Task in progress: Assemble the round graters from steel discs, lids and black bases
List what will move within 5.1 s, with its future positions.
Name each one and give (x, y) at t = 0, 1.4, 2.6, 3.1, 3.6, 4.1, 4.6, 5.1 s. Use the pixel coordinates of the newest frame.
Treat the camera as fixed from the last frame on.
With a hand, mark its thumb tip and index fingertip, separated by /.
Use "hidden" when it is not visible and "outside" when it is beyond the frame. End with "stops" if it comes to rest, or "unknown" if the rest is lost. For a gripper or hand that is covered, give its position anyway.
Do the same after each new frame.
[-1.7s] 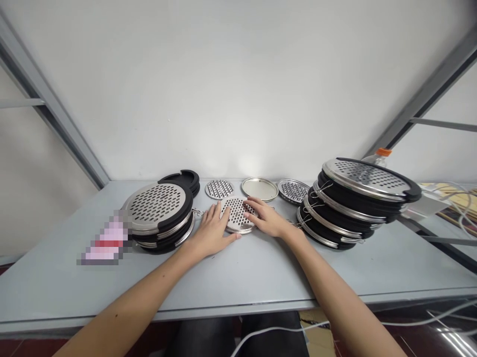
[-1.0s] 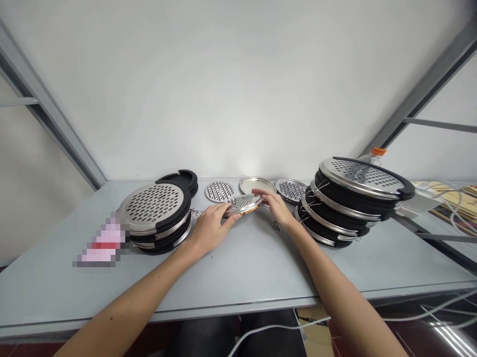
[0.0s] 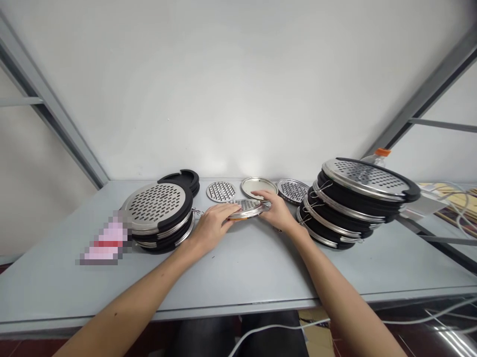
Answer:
perforated steel disc with lid: (245, 210) (247, 206) (244, 206) (247, 200) (245, 209) (241, 205) (246, 204) (242, 210)
left hand: (235, 220)/(243, 207) (237, 217)/(242, 204) (235, 215)/(238, 206) (230, 204)/(230, 198) (240, 215)/(243, 206) (230, 202)/(231, 196) (237, 213)/(236, 199) (241, 223)/(247, 211)
right hand: (257, 209)/(250, 195) (252, 208)/(249, 196) (252, 210)/(248, 200) (264, 199)/(259, 190) (257, 212)/(252, 200) (252, 213)/(245, 206) (257, 210)/(251, 199) (251, 214)/(246, 201)

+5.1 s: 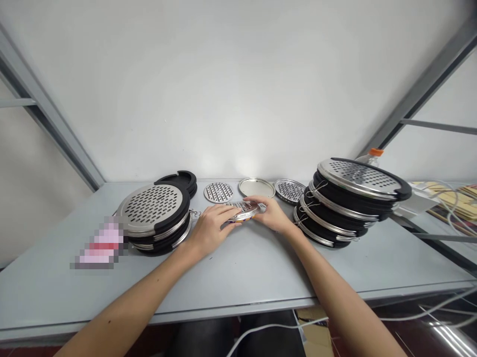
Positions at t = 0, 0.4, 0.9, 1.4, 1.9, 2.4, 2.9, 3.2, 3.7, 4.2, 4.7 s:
left hand: (239, 224)/(245, 211) (234, 220)/(240, 207) (235, 222)/(243, 208) (239, 229)/(240, 208) (240, 225)/(244, 210) (241, 226)/(237, 206) (242, 231)/(229, 204) (241, 229)/(231, 206) (240, 229)/(232, 207) (241, 234)/(232, 209) (239, 228)/(231, 207)
right hand: (249, 214)/(244, 202) (254, 209)/(248, 201) (253, 208)/(246, 200) (256, 208)/(250, 203) (253, 213)/(250, 208) (257, 207)/(247, 202) (256, 207)/(247, 203) (257, 214)/(245, 204) (264, 214)/(246, 205) (263, 208)/(248, 206) (254, 207)/(245, 204)

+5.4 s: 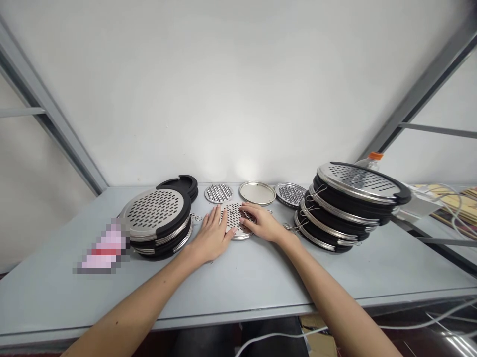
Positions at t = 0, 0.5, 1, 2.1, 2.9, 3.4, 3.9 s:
round black base: (177, 186) (177, 186) (177, 186) (177, 186) (177, 186) (177, 187) (199, 182)

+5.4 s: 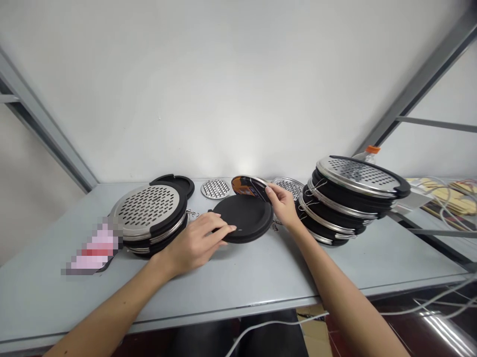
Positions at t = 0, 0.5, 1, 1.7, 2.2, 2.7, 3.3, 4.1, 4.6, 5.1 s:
perforated steel disc with lid: (252, 188) (237, 206) (240, 210) (240, 210) (242, 211) (243, 212) (241, 212) (237, 209) (235, 213) (233, 214)
round black base: (241, 218) (237, 225) (237, 225) (238, 226) (239, 227) (238, 227) (237, 226) (233, 219) stops
left hand: (222, 241)/(237, 230) (209, 229)/(224, 223) (226, 234)/(227, 212) (230, 242)/(232, 217) (229, 240)/(231, 235) (229, 240)/(229, 224) (232, 245)/(235, 218) (228, 237)/(227, 215) (226, 235)/(225, 211) (236, 228)/(230, 203)
right hand: (266, 188)/(258, 184) (242, 219)/(239, 207) (242, 227)/(237, 214) (244, 214)/(241, 216) (242, 216)/(239, 214) (249, 205)/(247, 205) (254, 202)/(253, 200) (252, 203)/(251, 199) (252, 203)/(248, 200) (251, 207)/(247, 202)

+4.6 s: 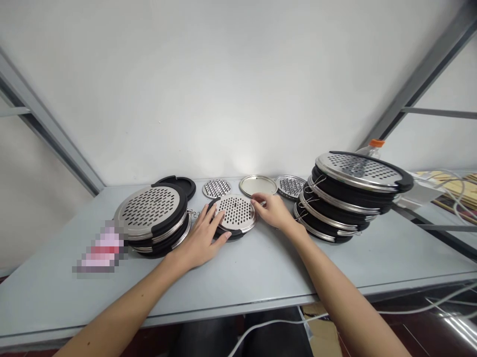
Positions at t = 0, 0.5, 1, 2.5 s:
left hand: (227, 234)/(225, 211) (236, 227)/(231, 202) (230, 224)/(224, 202) (233, 235)/(224, 204)
right hand: (252, 202)/(249, 199) (252, 206)/(248, 201) (254, 206)/(248, 199) (246, 234)/(240, 201)

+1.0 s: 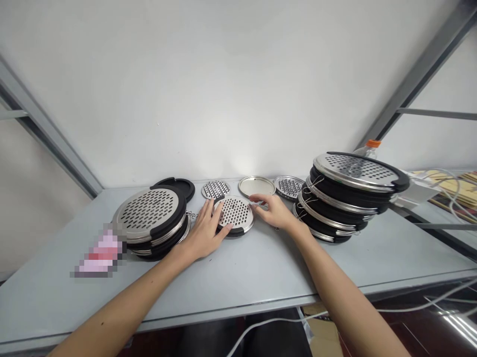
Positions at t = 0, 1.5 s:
left hand: (230, 225)/(223, 203) (233, 236)/(223, 204)
right hand: (254, 206)/(248, 199) (246, 235)/(240, 202)

